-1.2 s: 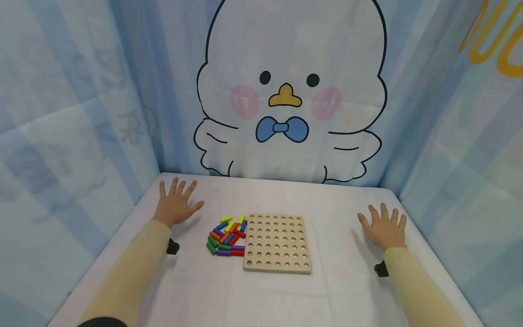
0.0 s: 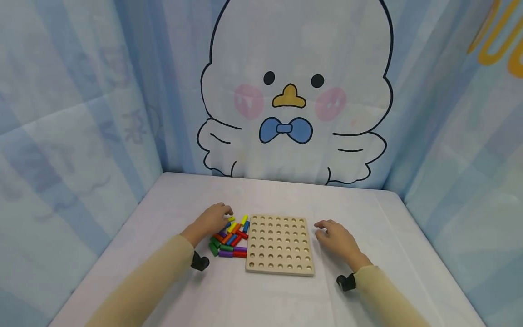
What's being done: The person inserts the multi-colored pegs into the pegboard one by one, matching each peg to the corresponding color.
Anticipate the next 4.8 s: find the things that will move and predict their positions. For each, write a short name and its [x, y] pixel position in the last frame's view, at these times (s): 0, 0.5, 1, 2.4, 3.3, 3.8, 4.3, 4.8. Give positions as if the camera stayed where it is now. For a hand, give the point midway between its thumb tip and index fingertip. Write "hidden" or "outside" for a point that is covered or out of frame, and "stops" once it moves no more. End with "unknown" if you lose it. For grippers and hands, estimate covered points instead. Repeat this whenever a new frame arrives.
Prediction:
yellow peg: [230, 219] [232, 219] [230, 219] [251, 211] [255, 213] stops
left hand: [233, 217] [235, 218] [234, 220] [253, 210] [257, 210] stops
right hand: [316, 228] [306, 235] stops

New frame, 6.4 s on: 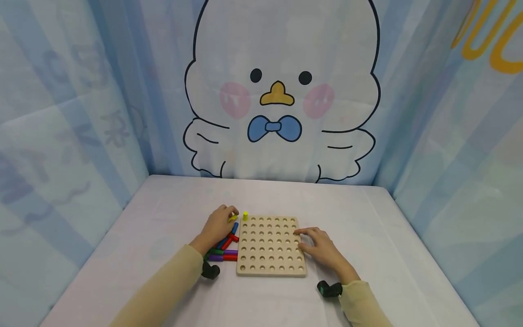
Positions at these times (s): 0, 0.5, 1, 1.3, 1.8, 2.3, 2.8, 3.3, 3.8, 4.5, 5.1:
yellow peg: [234, 218] [232, 216] [234, 214] [235, 212] [238, 209] [243, 210] [248, 210] [252, 215] stops
left hand: [238, 218] [238, 215] [240, 213] [240, 211] [242, 209] [245, 207] [250, 208] [253, 212] [253, 213] [254, 214] [244, 212]

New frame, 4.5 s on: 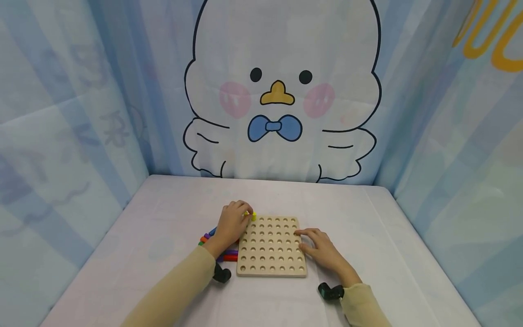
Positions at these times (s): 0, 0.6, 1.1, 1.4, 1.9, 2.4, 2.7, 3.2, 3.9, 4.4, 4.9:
yellow peg: hidden hidden [223, 229] [223, 229] [223, 229] [223, 228] [223, 226] [224, 225] [225, 222] [233, 214] [249, 210]
left hand: [254, 214] [244, 212] [230, 218] [227, 225] [227, 230] [228, 229] [229, 228] [229, 225] [230, 224] [238, 214] [253, 209]

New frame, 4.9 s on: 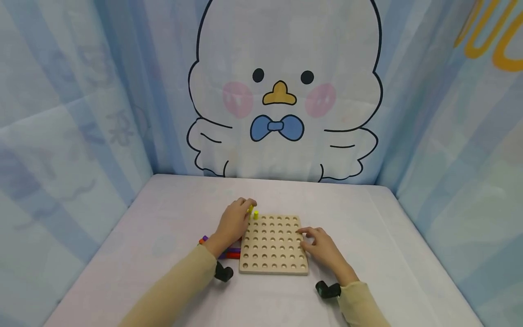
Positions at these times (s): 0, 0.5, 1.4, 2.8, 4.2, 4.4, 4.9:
yellow peg: [251, 209] [259, 211] [263, 215] stops
blue peg: hidden [217, 233] [217, 233] [217, 233] [217, 230] [218, 229] [222, 221]
left hand: [255, 208] [262, 208] [267, 211] [257, 213] [222, 232] [223, 230] [227, 222]

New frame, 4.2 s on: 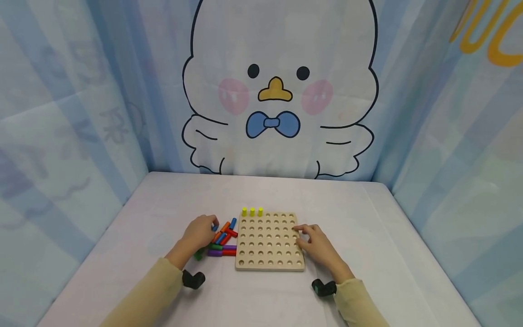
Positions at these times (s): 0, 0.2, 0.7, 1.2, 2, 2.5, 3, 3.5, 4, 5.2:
blue peg: [213, 227] [214, 226] [218, 219] [230, 214] [243, 218] stops
blue peg: [233, 223] [233, 223] [233, 223] [233, 223] hidden hidden [233, 222] [232, 218] [234, 214] [250, 215]
left hand: [218, 229] [219, 227] [223, 220] [236, 214] [244, 213] [241, 214] [238, 220] [237, 217] [240, 213] [253, 210]

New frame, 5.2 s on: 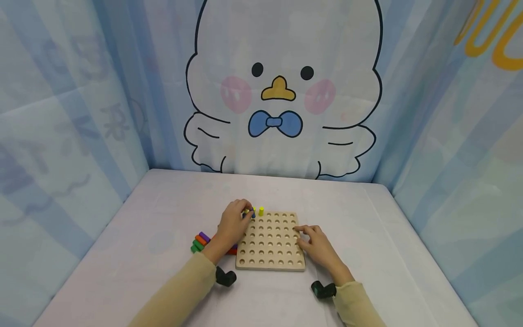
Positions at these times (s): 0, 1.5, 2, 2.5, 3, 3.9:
blue peg: hidden hidden hidden [223, 237] [229, 233] [241, 220]
left hand: [254, 210] [253, 214] [237, 217] [224, 232] [231, 233] [247, 222]

